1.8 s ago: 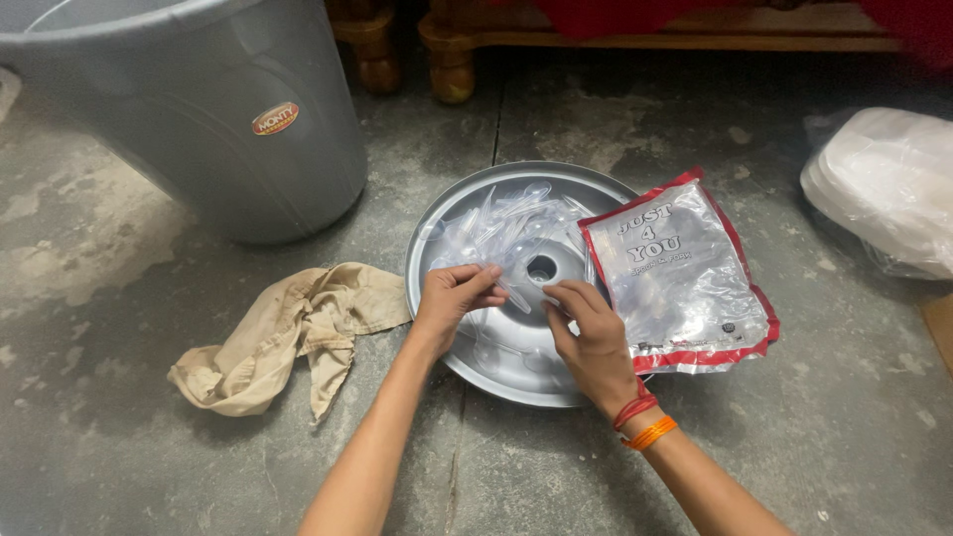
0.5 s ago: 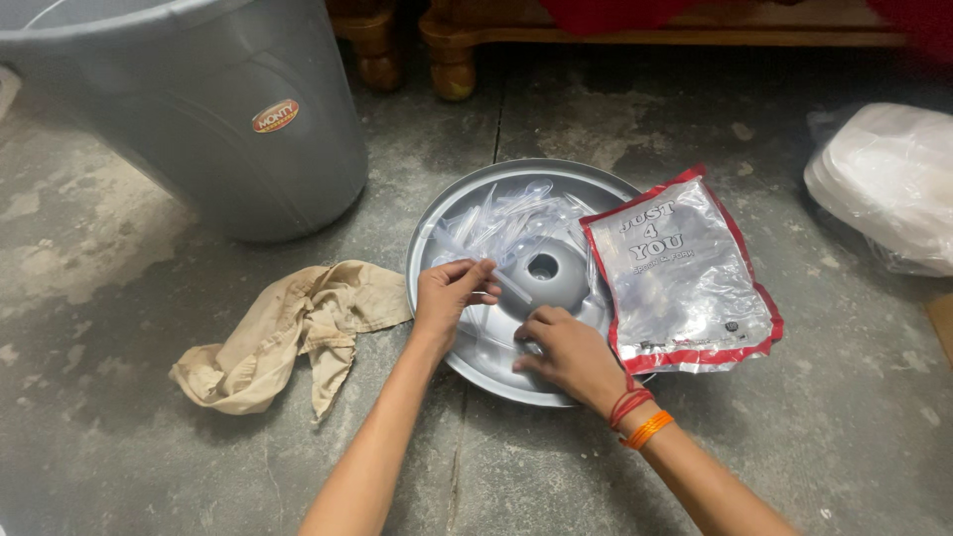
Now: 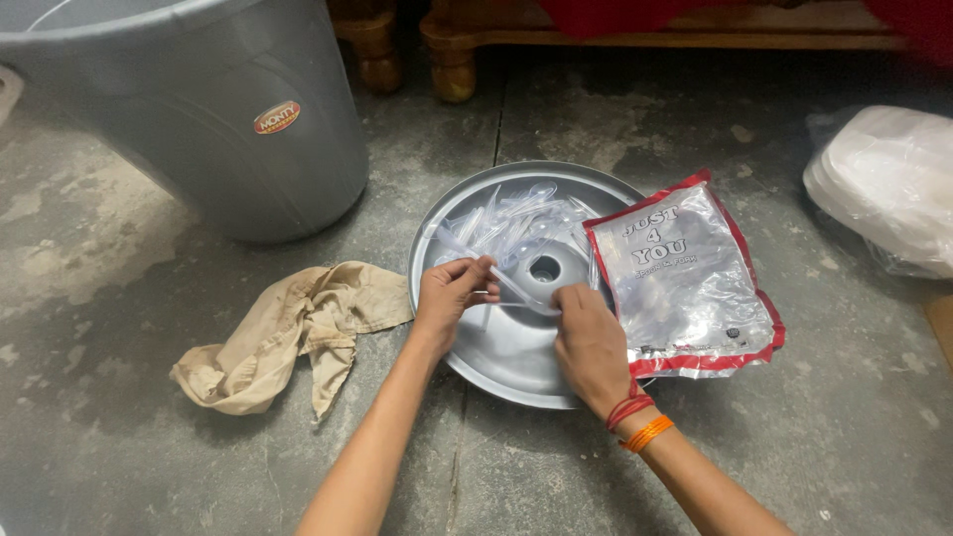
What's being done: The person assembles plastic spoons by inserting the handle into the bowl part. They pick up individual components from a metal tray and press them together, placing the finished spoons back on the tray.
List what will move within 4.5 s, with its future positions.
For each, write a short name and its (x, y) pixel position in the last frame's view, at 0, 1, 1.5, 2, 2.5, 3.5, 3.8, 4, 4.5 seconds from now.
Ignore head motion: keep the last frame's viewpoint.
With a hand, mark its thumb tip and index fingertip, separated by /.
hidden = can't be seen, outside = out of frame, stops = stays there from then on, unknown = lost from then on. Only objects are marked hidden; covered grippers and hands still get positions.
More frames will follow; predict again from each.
stack of clear plastic spoons: (487, 270) (481, 262) (515, 294) (513, 297) (484, 273) (532, 301) stops
left hand: (485, 260)/(494, 267) (481, 255)/(492, 265) (521, 301)/(528, 308) (515, 298)/(525, 300) (491, 270)/(492, 278) (530, 307)/(537, 310) (528, 307)/(534, 312) (520, 296)/(527, 302) (530, 310)/(535, 316)
right hand: (566, 324)/(558, 302) (545, 323)/(528, 288) (533, 322)/(524, 280) (514, 341)/(511, 280) (514, 360)/(518, 293) (552, 305)/(557, 284) (542, 313)/(538, 296) (540, 316)/(535, 302) (547, 310)/(547, 288)

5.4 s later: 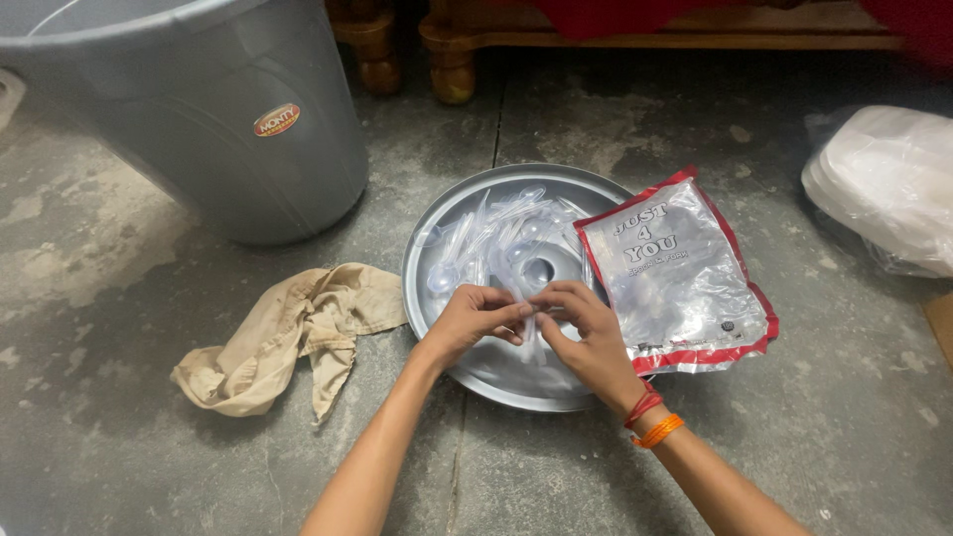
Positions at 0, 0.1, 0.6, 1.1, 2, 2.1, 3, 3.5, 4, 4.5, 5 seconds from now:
stack of clear plastic spoons: (527, 304) (528, 306) (527, 304) (529, 301) (524, 302) (523, 302) (506, 291) (501, 286) (496, 281) stops
left hand: (524, 308)/(530, 313) (526, 312)/(532, 319) (523, 308)/(532, 315) (524, 308)/(531, 317) (519, 303)/(527, 308) (518, 305)/(526, 309) (505, 286)/(513, 293) (501, 283)/(510, 291) (495, 276)/(506, 282) stops
right hand: (543, 322)/(534, 302) (543, 320)/(530, 305) (538, 318)/(531, 291) (543, 315)/(539, 292) (536, 317)/(533, 293) (536, 321)/(528, 295) (534, 314)/(538, 285) (557, 320)/(553, 295) (565, 312)/(547, 295) (575, 332)/(567, 308) (554, 300)/(557, 289)

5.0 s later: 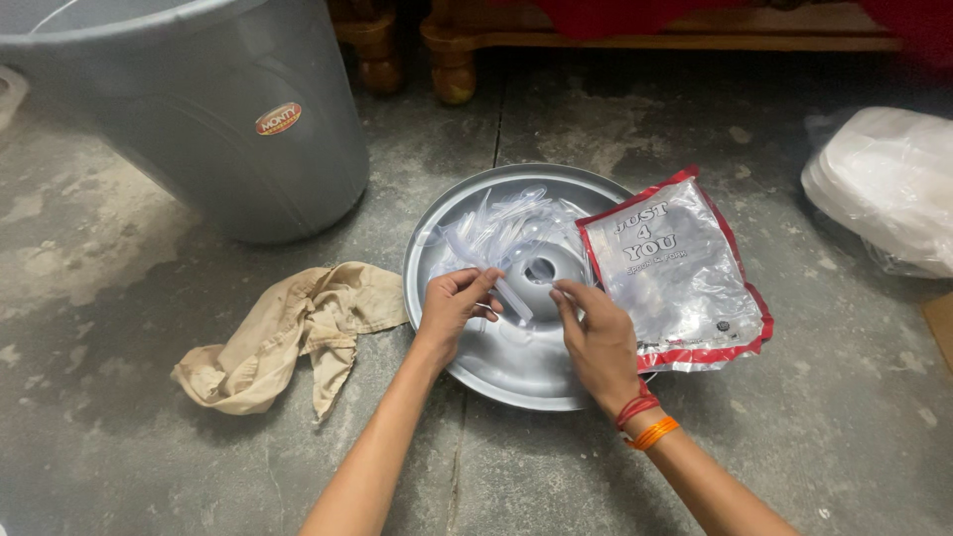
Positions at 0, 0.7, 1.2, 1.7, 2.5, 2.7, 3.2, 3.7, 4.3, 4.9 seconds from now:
stack of clear plastic spoons: (494, 277) (516, 294) (509, 290) (496, 280) (491, 275) (491, 274) (491, 277) (495, 278) (516, 296) (515, 295)
left hand: (494, 273)/(503, 278) (520, 300)/(525, 308) (513, 297)/(522, 301) (495, 276)/(508, 282) (490, 270)/(503, 278) (491, 269)/(504, 278) (494, 273)/(504, 280) (497, 274)/(507, 282) (517, 296)/(521, 308) (518, 299)/(523, 305)
right hand: (555, 299)/(558, 287) (550, 309)/(546, 268) (527, 325)/(517, 285) (543, 343)/(538, 325) (581, 289)/(579, 271) (577, 289)/(575, 271) (575, 292)/(573, 284) (576, 290)/(570, 274) (537, 322)/(527, 291) (532, 327)/(521, 291)

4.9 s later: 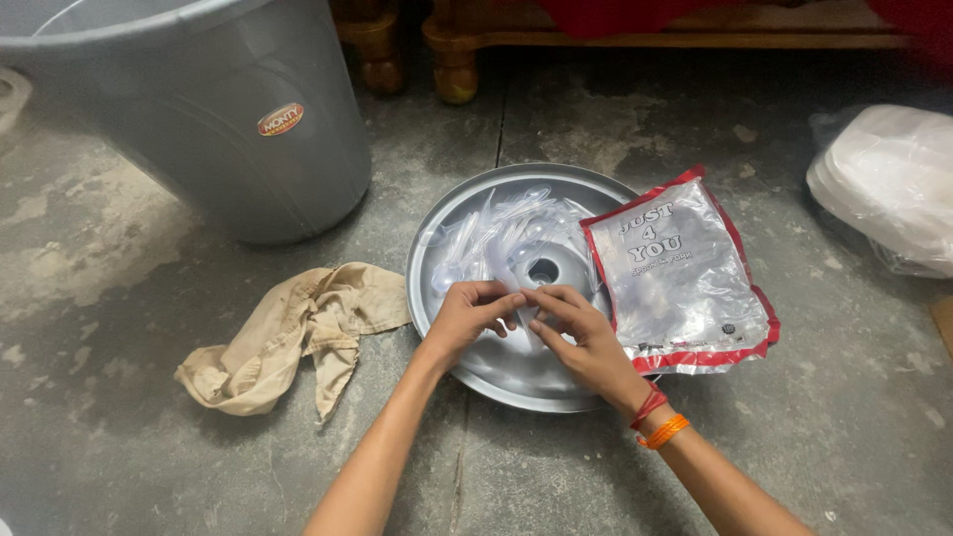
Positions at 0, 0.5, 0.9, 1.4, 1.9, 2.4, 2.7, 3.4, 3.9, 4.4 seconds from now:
clear plastic spoon: hidden hidden hidden hidden hidden (552, 272) (547, 274) (582, 286) stops
left hand: (519, 299)/(523, 305) (515, 293)/(518, 303) stops
right hand: (533, 327)/(521, 291) (550, 320)/(573, 276) (572, 337)/(560, 290) (576, 330)/(565, 299) (550, 305)/(563, 301) (565, 293)/(566, 270) (566, 298)/(562, 275) (585, 297)/(577, 301) (586, 298)/(574, 291) (601, 287)/(575, 298)

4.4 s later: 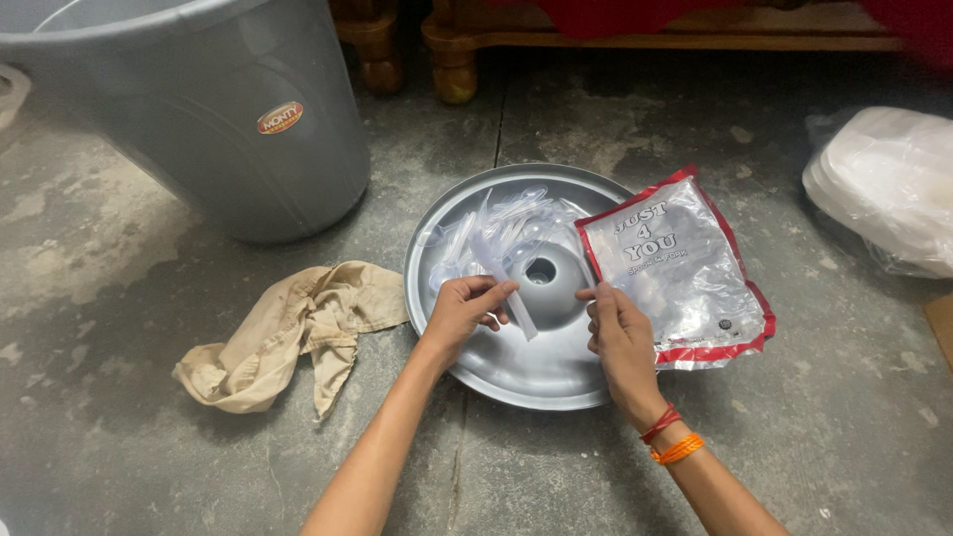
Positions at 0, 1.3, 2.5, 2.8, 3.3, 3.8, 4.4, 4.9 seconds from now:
stack of clear plastic spoons: (508, 289) (521, 302) (462, 274) (472, 280) (501, 289) (491, 277) (537, 283) (490, 276)
clear plastic spoon: (584, 278) (547, 279) hidden hidden hidden hidden hidden hidden
left hand: (511, 286)/(512, 299) (526, 304)/(525, 315) (467, 266)/(475, 276) (483, 277)/(473, 280) (511, 288)/(506, 301) (499, 275)/(491, 279) (544, 290)/(548, 289) (496, 275)/(504, 285)
right hand: (601, 287)/(575, 297) (573, 312)/(569, 283) (541, 332)/(541, 324) (539, 336)/(540, 333) (539, 337)/(543, 336) (538, 328)/(551, 343) (554, 319)/(561, 337) (563, 327)/(571, 306)

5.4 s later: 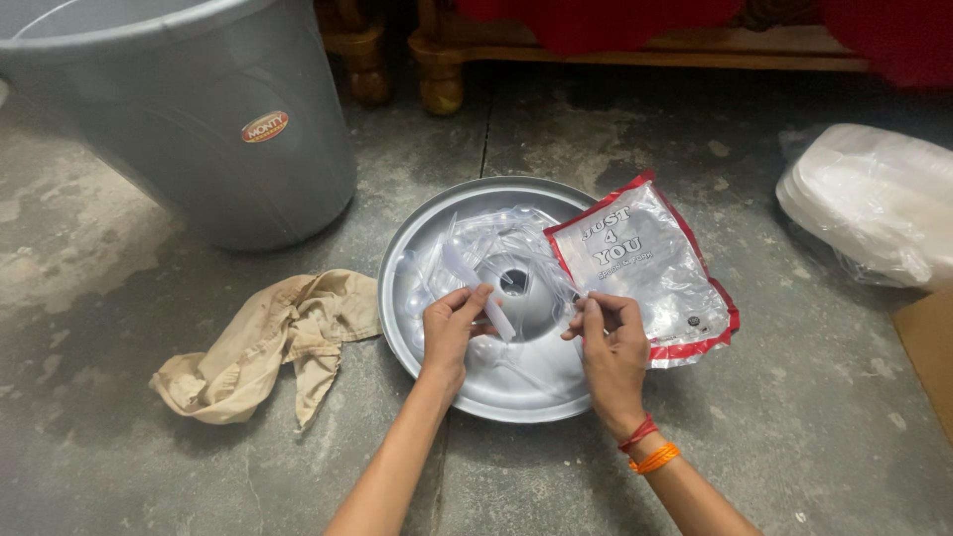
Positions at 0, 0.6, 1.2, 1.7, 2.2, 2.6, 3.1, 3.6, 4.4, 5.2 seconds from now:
stack of clear plastic spoons: (479, 292) (486, 284) (488, 282) (489, 283) (508, 298) (511, 303) (507, 297) (494, 286) (468, 275) (497, 288)
clear plastic spoon: hidden hidden hidden hidden hidden hidden hidden hidden (556, 288) (568, 313)
left hand: (486, 287)/(494, 297) (493, 281)/(500, 286) (495, 282)/(501, 289) (496, 283)/(502, 288) (513, 296)/(521, 303) (512, 297)/(520, 308) (510, 296)/(519, 303) (500, 287)/(509, 290) (471, 274)/(480, 270) (504, 290)/(512, 293)
right hand: (591, 305)/(588, 299) (598, 307)/(591, 286) (586, 310)/(588, 281) (592, 306)/(582, 297) (595, 306)/(588, 297) (577, 315)/(570, 300) (539, 341)/(532, 315) (550, 347)/(539, 320) (558, 319)/(556, 295) (571, 319)/(565, 310)

